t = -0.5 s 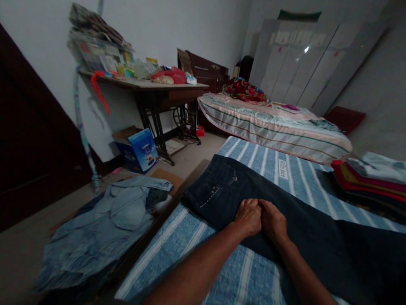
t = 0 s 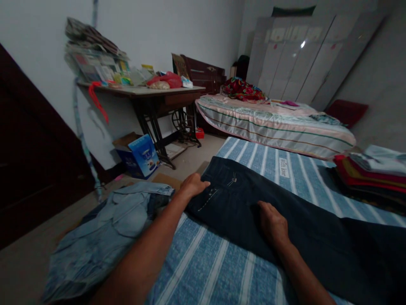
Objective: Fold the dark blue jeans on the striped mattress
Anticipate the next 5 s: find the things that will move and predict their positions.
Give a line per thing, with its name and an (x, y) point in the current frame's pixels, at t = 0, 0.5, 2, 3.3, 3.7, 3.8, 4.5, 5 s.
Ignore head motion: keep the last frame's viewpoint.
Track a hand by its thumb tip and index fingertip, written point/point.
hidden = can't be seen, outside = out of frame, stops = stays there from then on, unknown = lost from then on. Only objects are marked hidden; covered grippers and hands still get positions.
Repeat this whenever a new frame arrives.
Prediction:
dark blue jeans: (301, 232) (302, 229) (303, 225) (310, 230) (307, 229) (307, 229) (313, 231) (311, 227)
left hand: (208, 182)/(202, 181) (223, 186)/(221, 188) (247, 203)/(250, 195) unknown
right hand: (264, 210)/(258, 204) (262, 209)/(257, 206) (258, 207)/(257, 203) (277, 203)/(268, 196) (274, 200)/(269, 200) (275, 200)/(270, 201) (285, 199)/(279, 202) (281, 198)/(282, 195)

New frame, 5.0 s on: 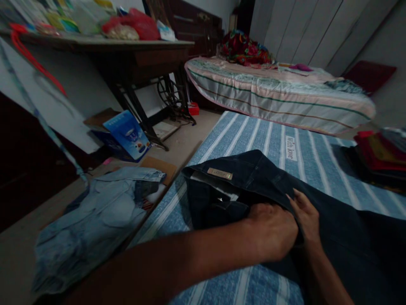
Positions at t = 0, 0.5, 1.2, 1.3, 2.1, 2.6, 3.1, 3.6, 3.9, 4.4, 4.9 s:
dark blue jeans: (325, 230) (321, 225) (325, 225) (327, 226) (332, 227) (342, 231) (340, 232) (344, 232) (346, 233) (348, 241) (323, 259)
left hand: (286, 235)/(284, 228) (286, 243)/(287, 228) (277, 234)/(274, 212) (277, 233)/(274, 213) (281, 236)/(270, 214) (251, 203)/(256, 188) (215, 187)/(228, 168) (222, 162)/(222, 163) (219, 165)/(217, 167) (213, 168)/(210, 174) unknown
right hand: (288, 194)/(288, 187) (261, 207)/(251, 208) (278, 203)/(265, 200) (274, 204)/(262, 199) (276, 201)/(263, 202) (274, 202)/(262, 202) (274, 203)/(262, 202) (274, 202)/(261, 201) (280, 201)/(266, 197) (296, 217)/(294, 198) (287, 153)/(281, 143)

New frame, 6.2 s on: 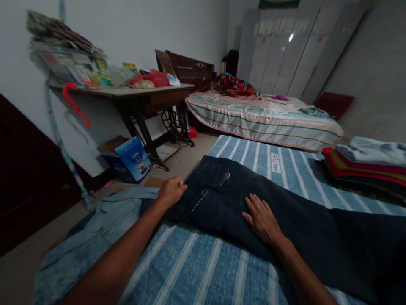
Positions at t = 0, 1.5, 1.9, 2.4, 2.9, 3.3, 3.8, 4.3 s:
dark blue jeans: (293, 227) (273, 221) (282, 228) (286, 227) (287, 233) (285, 232) (288, 227) (291, 225)
left hand: (187, 186)/(182, 190) (182, 211)/(182, 210) (183, 205)/(182, 201) (183, 203)/(181, 203) (183, 206)/(182, 202) (181, 207)/(182, 202) (185, 204)/(181, 191) (183, 204)/(177, 195)
right hand: (243, 214)/(246, 199) (204, 217)/(202, 202) (200, 213)/(200, 200) (193, 224)/(196, 202) (199, 219)/(199, 202) (192, 229)/(197, 203) (184, 228)/(193, 201) (225, 202)/(236, 188)

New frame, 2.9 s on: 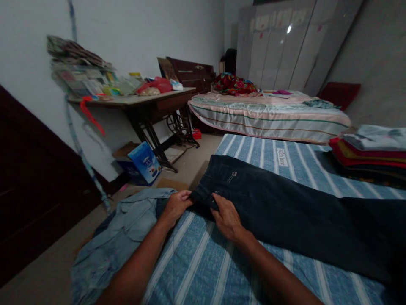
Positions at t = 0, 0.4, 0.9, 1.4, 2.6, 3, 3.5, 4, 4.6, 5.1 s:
dark blue jeans: (297, 219) (295, 218) (297, 213) (300, 212) (297, 207) (289, 201) (284, 200) (282, 200) (276, 192) (269, 189)
left hand: (198, 200)/(196, 197) (195, 201)/(195, 196) (199, 198)/(193, 187) (197, 198)/(190, 191) (239, 166)/(241, 161) (229, 159)/(233, 157) (228, 161)/(233, 160) (227, 162)/(229, 162) (224, 162)/(228, 158) (224, 163)/(228, 159)
right hand: (212, 210)/(211, 195) (207, 220)/(209, 197) (200, 219)/(206, 195) (236, 195)/(245, 181) (249, 181)/(252, 173) (262, 167)/(262, 169) (261, 169)/(260, 171) (262, 168)/(260, 172) (241, 164)/(240, 163) (236, 162)/(236, 166)

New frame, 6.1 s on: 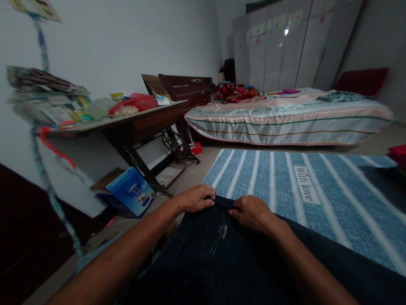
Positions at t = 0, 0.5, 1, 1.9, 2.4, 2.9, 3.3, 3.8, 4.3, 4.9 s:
dark blue jeans: (304, 274) (305, 276) (305, 277) (319, 295) (316, 296) (315, 296) outside outside outside outside
right hand: (231, 212)/(236, 216) (234, 207)/(239, 214) (236, 205)/(242, 208) (246, 205)/(257, 204) (250, 211)/(258, 209) (251, 210)/(259, 211) (253, 211)/(261, 217) (257, 210)/(263, 221) unknown

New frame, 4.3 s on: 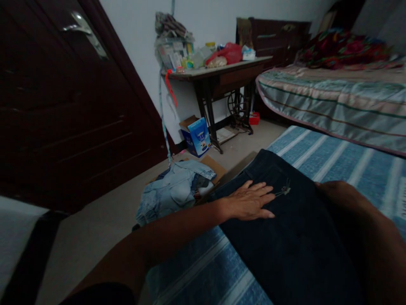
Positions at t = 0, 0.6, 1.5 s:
dark blue jeans: (335, 268) (343, 272) outside
left hand: (274, 219)/(277, 199) (304, 182)/(298, 170) (301, 174)/(297, 163)

